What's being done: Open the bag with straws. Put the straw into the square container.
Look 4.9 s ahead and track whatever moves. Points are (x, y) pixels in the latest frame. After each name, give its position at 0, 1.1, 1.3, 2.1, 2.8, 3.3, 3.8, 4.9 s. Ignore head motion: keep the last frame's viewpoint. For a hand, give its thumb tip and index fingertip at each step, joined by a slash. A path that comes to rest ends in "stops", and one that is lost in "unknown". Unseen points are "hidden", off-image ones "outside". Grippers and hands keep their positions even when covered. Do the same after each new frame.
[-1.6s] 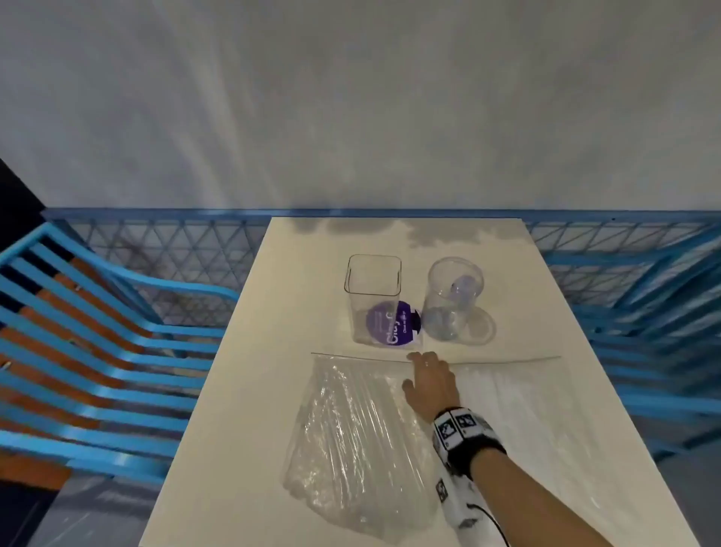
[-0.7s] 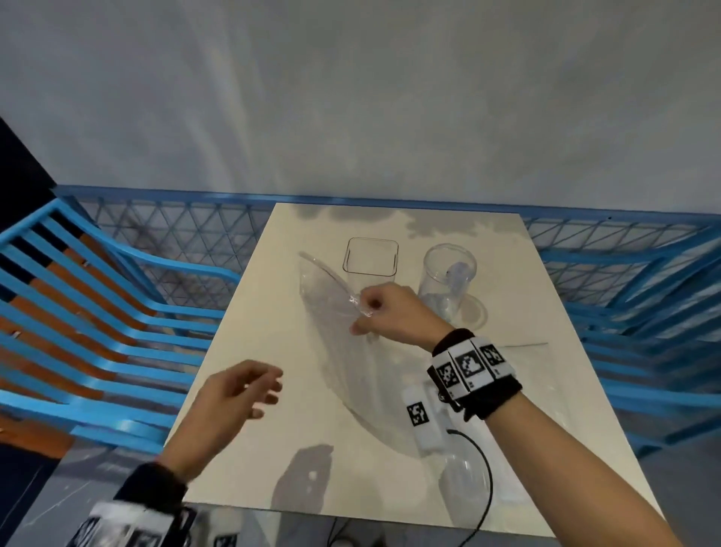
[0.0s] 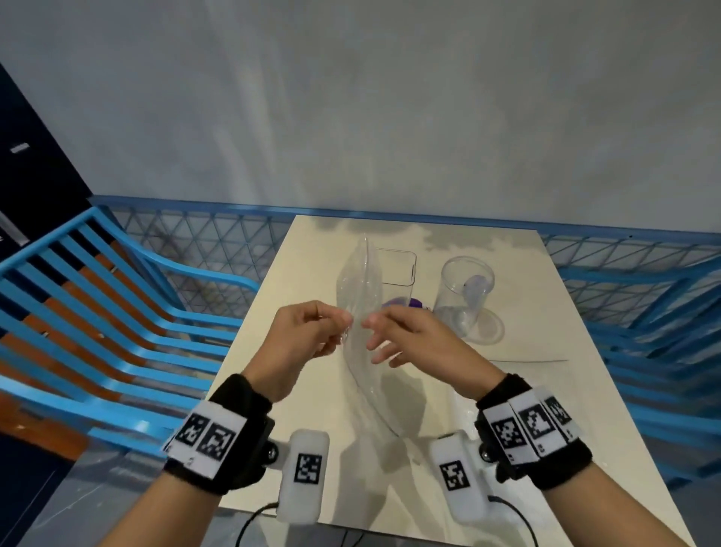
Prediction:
clear zip bag of clear straws: (365, 344) (364, 353) (365, 354) (350, 356) (344, 373) (349, 365) (354, 373) (364, 379)
left hand: (348, 321)/(349, 323) (348, 316)/(351, 320) (346, 320)/(350, 322) (337, 322)/(346, 321) (338, 317)/(336, 327) (309, 345)/(328, 306) (302, 341)/(327, 308) (335, 382)/(356, 328)
right hand: (367, 316)/(364, 332) (352, 328)/(353, 329) (358, 327)/(354, 330) (350, 321)/(359, 312) (389, 348)/(387, 355) (391, 346)/(386, 352) (391, 367)/(386, 344) (423, 374)/(406, 368)

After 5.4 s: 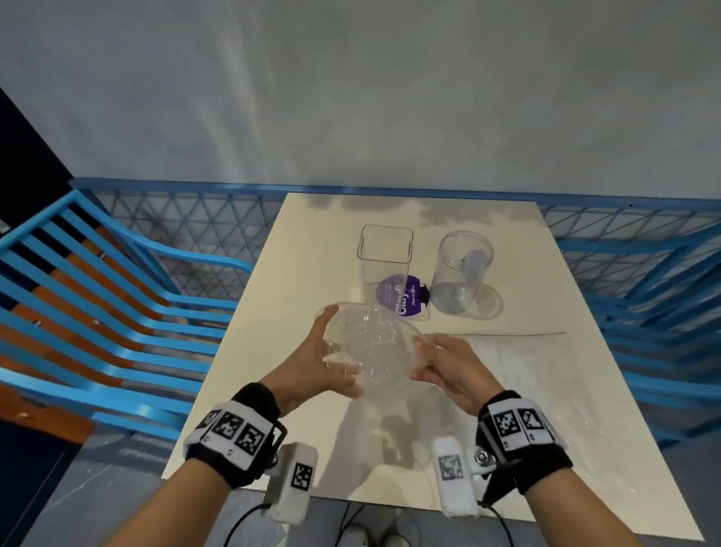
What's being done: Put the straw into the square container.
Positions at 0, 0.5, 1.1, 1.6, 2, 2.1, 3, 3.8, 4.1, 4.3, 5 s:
clear zip bag of clear straws: (372, 355) (378, 363) (383, 368) (357, 340) (337, 339) (338, 340) (346, 337) (349, 346) stops
bunch of clear wrapped straws: hidden hidden hidden hidden hidden hidden (335, 251) (378, 99) (360, 189) (372, 182) (365, 200)
left hand: (358, 388)/(346, 304) (367, 369)/(345, 344) (373, 367)/(356, 322) (349, 335)/(327, 309) (336, 339)/(316, 313) (331, 337)/(314, 309) (329, 319)/(319, 286) (327, 326)/(316, 296) stops
right hand: (415, 343)/(410, 345) (413, 372)/(397, 345) (434, 354)/(421, 330) (407, 315)/(400, 289) (331, 307)/(353, 286) (332, 298)/(352, 282) (336, 247)/(341, 246) (429, 51)/(436, 51) (381, 169)/(388, 165) (407, 143)/(414, 143) (370, 163)/(381, 162)

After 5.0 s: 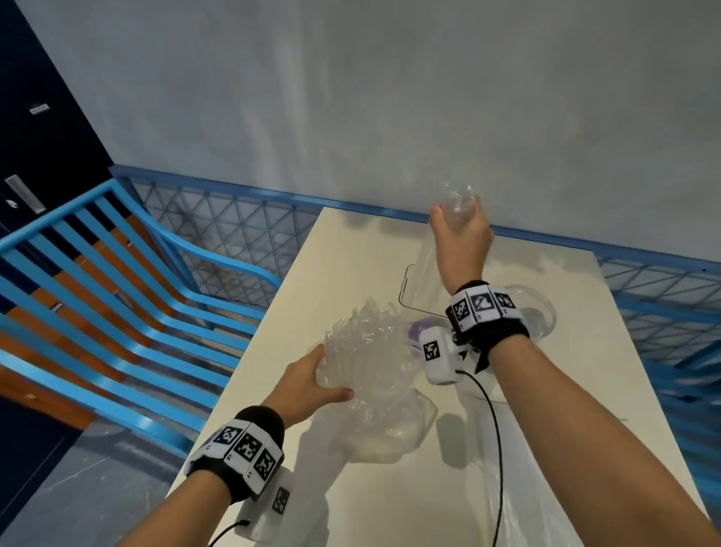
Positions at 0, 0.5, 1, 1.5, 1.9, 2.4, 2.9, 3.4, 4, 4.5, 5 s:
clear zip bag of clear straws: (381, 415) (381, 414) (372, 421) (372, 421) (374, 425) (371, 426) (371, 422) (360, 415) (367, 416) stops
bunch of clear wrapped straws: (437, 265) (418, 293) (418, 293) (418, 293) hidden hidden hidden hidden hidden hidden hidden
bunch of clear wrapped straws: hidden hidden (394, 353) (445, 280) (461, 232) (423, 289) (434, 291) hidden hidden hidden hidden
bunch of clear wrapped straws: hidden hidden hidden hidden hidden hidden hidden (377, 349) (417, 307) (447, 251) (425, 274)
left hand: (355, 389)/(344, 347) (355, 386)/(344, 345) (353, 390)/(345, 347) (352, 392)/(346, 348) (350, 395)/(344, 352) (347, 396)/(339, 353) (348, 393)/(340, 351) (337, 393)/(335, 360) (341, 389)/(335, 356) (341, 395)/(333, 361) (334, 397)/(325, 365)
right hand: (434, 206)/(446, 205) (474, 208)/(471, 197) (382, 341)/(382, 326) (457, 212)/(462, 199) (479, 184)/(513, 126) (396, 252)/(405, 217) (440, 235)/(432, 232) (350, 362)/(383, 315) (426, 256)/(409, 264) (449, 184)/(451, 187) (423, 220)/(452, 177)

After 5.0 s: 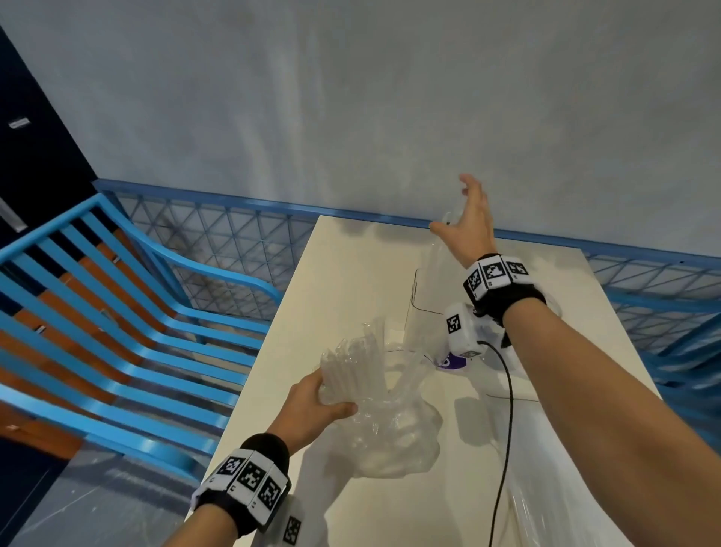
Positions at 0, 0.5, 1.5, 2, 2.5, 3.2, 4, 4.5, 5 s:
bunch of clear wrapped straws: (437, 276) (435, 286) (434, 292) hidden hidden hidden hidden hidden hidden
bunch of clear wrapped straws: (360, 370) (360, 366) (362, 368) (361, 365) (405, 380) (460, 251) (428, 287) hidden hidden
left hand: (358, 404)/(346, 372) (357, 400)/(347, 370) (359, 401)/(349, 372) (358, 397)/(350, 368) (369, 411)/(365, 378) (367, 408)/(365, 371) (367, 408)/(364, 374) (361, 402)/(358, 371) (363, 400)/(359, 368)
right hand: (433, 224)/(459, 182) (429, 215)/(428, 212) (431, 229)/(439, 235) (412, 317)/(427, 305) (393, 349)/(400, 343) (462, 182)/(470, 185) (411, 234)/(407, 210) (407, 276)/(419, 237) (412, 248)/(415, 221)

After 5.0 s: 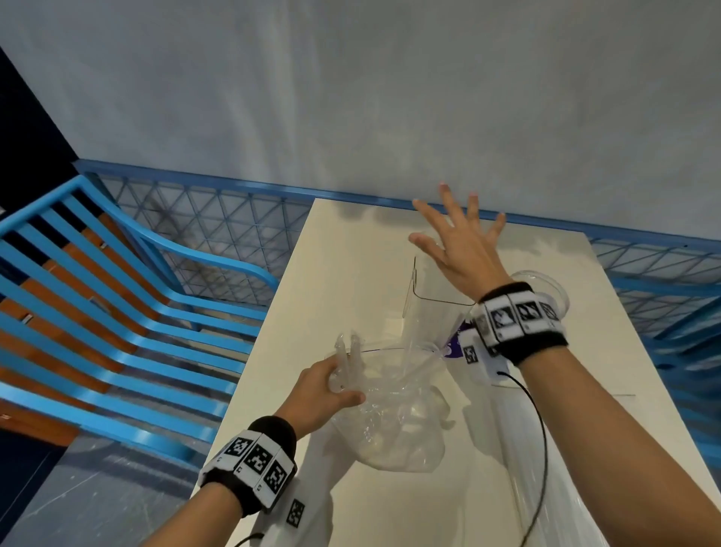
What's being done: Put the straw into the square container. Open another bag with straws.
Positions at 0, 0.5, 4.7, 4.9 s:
clear zip bag of clear straws: (392, 409) (390, 407) (438, 411) (438, 411)
left hand: (365, 393)/(360, 360) (359, 396)/(371, 372) unknown
right hand: (416, 235)/(419, 205) (400, 372)/(437, 316) unknown

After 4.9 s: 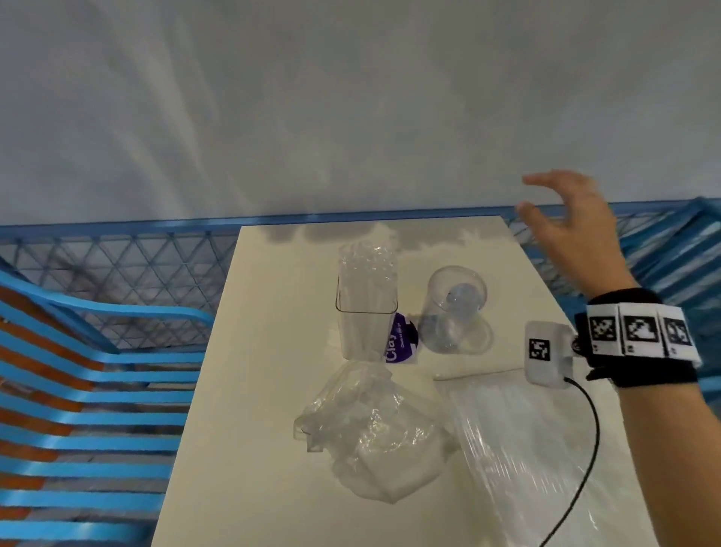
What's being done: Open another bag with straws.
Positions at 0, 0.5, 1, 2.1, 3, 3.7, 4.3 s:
clear zip bag of whitish straws: (541, 457) hidden hidden (685, 423) (673, 427) (666, 421) (645, 412)

